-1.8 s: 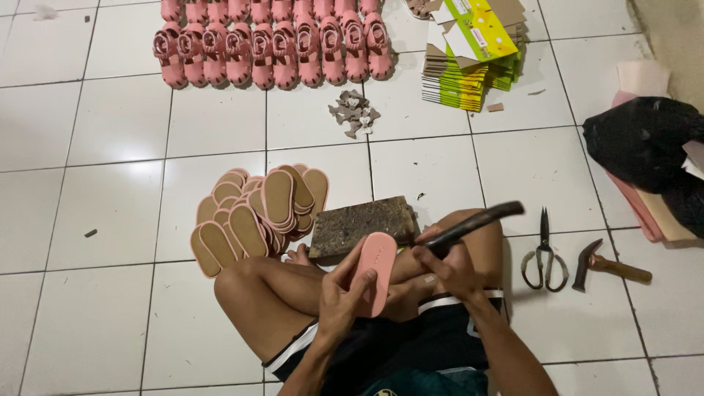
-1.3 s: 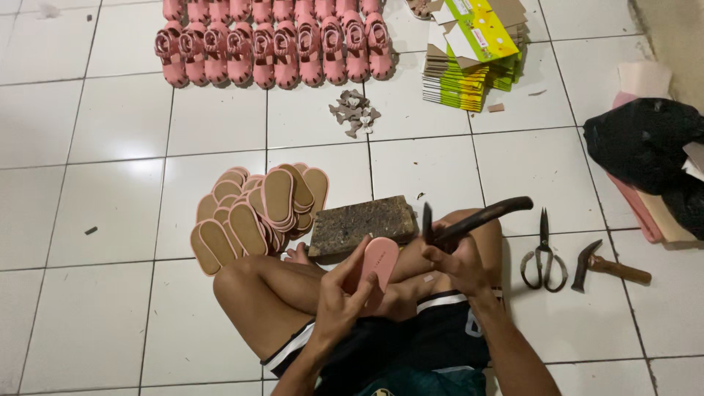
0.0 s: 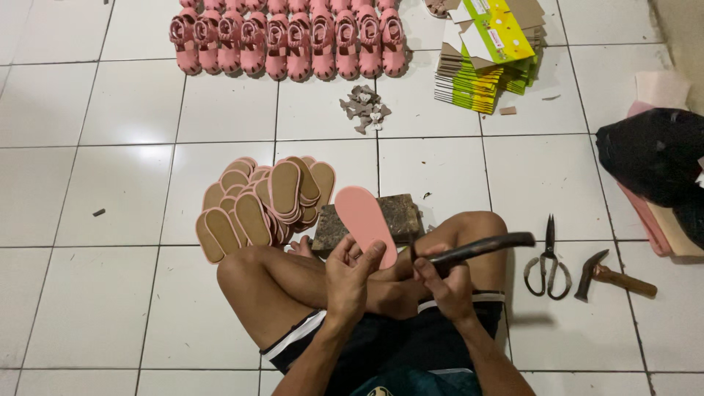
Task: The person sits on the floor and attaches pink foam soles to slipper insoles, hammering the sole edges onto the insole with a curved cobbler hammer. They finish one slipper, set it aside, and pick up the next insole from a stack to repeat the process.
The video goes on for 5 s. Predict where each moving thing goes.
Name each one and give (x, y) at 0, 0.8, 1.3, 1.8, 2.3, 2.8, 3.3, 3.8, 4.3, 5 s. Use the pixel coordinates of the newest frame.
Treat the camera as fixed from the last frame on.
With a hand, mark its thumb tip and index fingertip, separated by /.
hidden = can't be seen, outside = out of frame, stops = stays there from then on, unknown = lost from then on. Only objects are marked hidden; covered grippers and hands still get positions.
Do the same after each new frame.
curved black cobbler hammer: (471, 250) (474, 237) (478, 236) (471, 252) (474, 253) (469, 244) (486, 245) (470, 249) (468, 232) (466, 219)
pink-covered slipper insole: (365, 225) (375, 226) (391, 247) (376, 262) (380, 267) (380, 268) (385, 273) (387, 291) (381, 254) (361, 254)
left hand: (379, 246)/(376, 234) (387, 249)/(384, 238) (392, 260)/(381, 240) (371, 232)/(383, 247) (372, 237)/(386, 256) (373, 238)/(387, 255) (388, 258)/(378, 255) (392, 264)/(388, 249) (386, 242)/(380, 234) (362, 243)/(359, 230)
right hand: (419, 263)/(422, 261) (430, 254)/(430, 257) (411, 252)/(421, 242) (413, 271)/(417, 265) (413, 270)/(420, 261) (418, 264)/(421, 260) (411, 262)/(428, 244) (408, 262)/(418, 247) (418, 245)/(421, 230) (427, 242)/(435, 229)

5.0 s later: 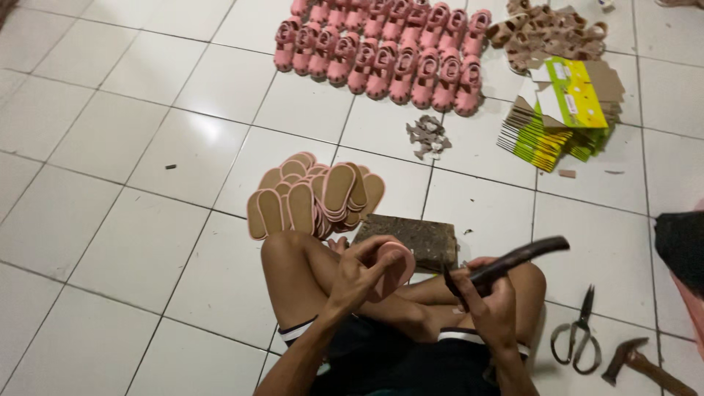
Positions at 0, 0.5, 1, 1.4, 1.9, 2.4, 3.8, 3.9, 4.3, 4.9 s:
curved black cobbler hammer: (504, 264) (513, 251) (505, 251) (509, 270) (515, 278) (502, 272) (471, 274) (472, 273) (474, 273) (497, 284)
pink-covered slipper insole: (391, 270) (397, 295) (400, 285) (411, 271) (389, 238) (389, 242) (463, 187) stops
left hand: (397, 257)/(397, 245) (411, 286)/(408, 281) (410, 282)/(401, 253) (403, 283)/(388, 269) (402, 261)/(399, 248) (403, 269)/(395, 251) (368, 246)/(351, 232) (365, 243)/(347, 224) (285, 236)/(264, 226) (348, 178)/(390, 184)
right hand: (458, 275)/(468, 266) (454, 277)/(470, 263) (454, 281)/(469, 258) (442, 266)/(464, 270) (449, 281)/(467, 275) (440, 288)/(455, 282) (432, 272)/(437, 275) (435, 276)/(440, 281) (438, 277)/(446, 281) (459, 279)/(470, 274)

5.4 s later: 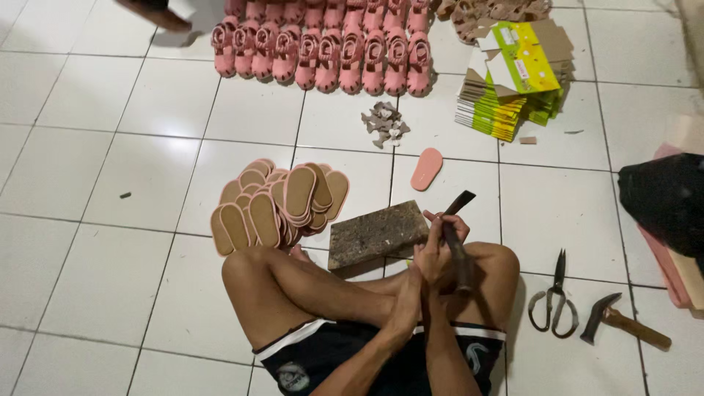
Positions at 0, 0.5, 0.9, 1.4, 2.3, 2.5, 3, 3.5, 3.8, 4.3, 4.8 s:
curved black cobbler hammer: (456, 247) (471, 239) (469, 236) (454, 226) (474, 239) (456, 211) (419, 181) (424, 191) (430, 186) (422, 200) (430, 191)
tan insole with pink edge: (299, 191) (299, 191) (300, 188) (316, 190) (385, 219) (388, 221) (397, 223) (396, 226) (396, 224) (395, 226) (402, 227)
left hand: (406, 268)/(422, 258) (412, 287)/(399, 263) (316, 187)/(280, 156) (305, 185)/(301, 181) (383, 218)/(372, 207) (387, 217)/(382, 216) (394, 223)/(391, 220) (397, 224)/(392, 219) (394, 219)/(389, 210) (395, 221)/(387, 211) (399, 225)/(395, 216)
right hand: (438, 222)/(441, 221) (456, 211)/(462, 213) (432, 229)/(438, 225) (422, 228)/(429, 228) (436, 229)/(439, 229) (425, 225)/(454, 212) (405, 211)/(430, 180) (402, 225)/(433, 189) (410, 217)/(442, 181) (402, 230)/(435, 196) (409, 221)/(445, 189)

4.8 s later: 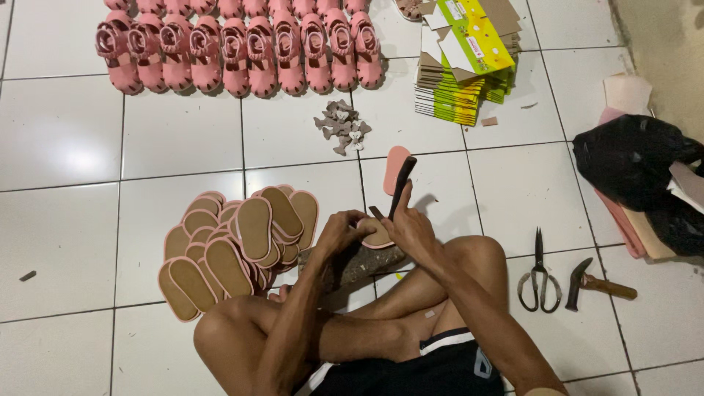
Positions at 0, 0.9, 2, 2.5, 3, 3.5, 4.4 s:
curved black cobbler hammer: (399, 187) (406, 209) (407, 197) (409, 198) (407, 203) (401, 202) (405, 194)
tan insole with pink edge: (381, 233) (382, 249) stops
left hand: (373, 227)/(366, 217) (375, 239)/(370, 232) (378, 236)/(373, 229) (377, 235)/(369, 227) stops
right hand: (384, 222)/(414, 182) (387, 245)/(418, 205) (391, 228)/(421, 188) (393, 234)/(421, 193) (391, 237)/(419, 195) (387, 232)/(414, 190) (388, 227)/(418, 188)

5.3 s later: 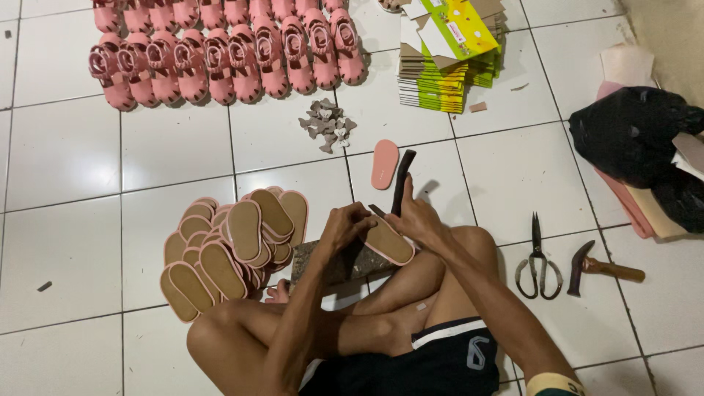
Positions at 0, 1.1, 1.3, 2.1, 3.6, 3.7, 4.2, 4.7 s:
curved black cobbler hammer: (400, 183) (407, 199) (396, 190) (393, 189) (390, 188) (395, 185) (392, 191) (387, 189)
tan insole with pink edge: (387, 241) (372, 252) stops
left hand: (374, 220)/(368, 216) (361, 233)/(361, 221) (362, 232)/(358, 223) (368, 227)/(362, 222) (372, 225)/(363, 220) stops
right hand: (390, 219)/(413, 175) (388, 227)/(421, 188) (381, 223)/(410, 182) (379, 223)/(404, 180) (387, 224)/(402, 176) (388, 223)/(405, 176) (391, 227)/(403, 180) (390, 225)/(394, 173)

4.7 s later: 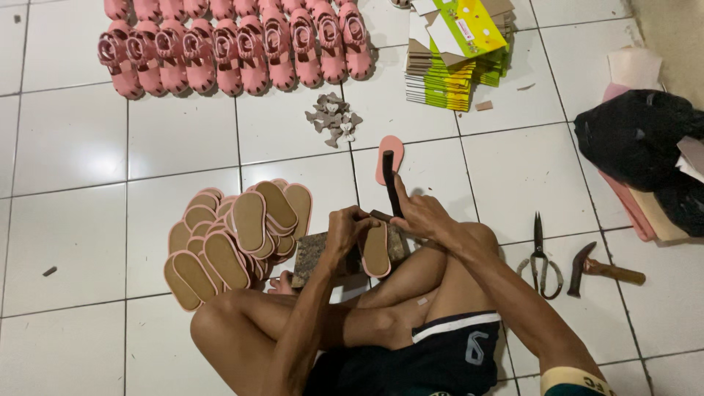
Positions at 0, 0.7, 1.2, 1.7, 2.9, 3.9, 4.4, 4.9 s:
left hand: (377, 222)/(369, 218) (376, 223)/(367, 216) (376, 223)/(368, 216) (377, 225)/(367, 211) (376, 223)/(367, 219) (378, 221)/(366, 212) (373, 217)/(361, 205) (370, 221)/(364, 214)

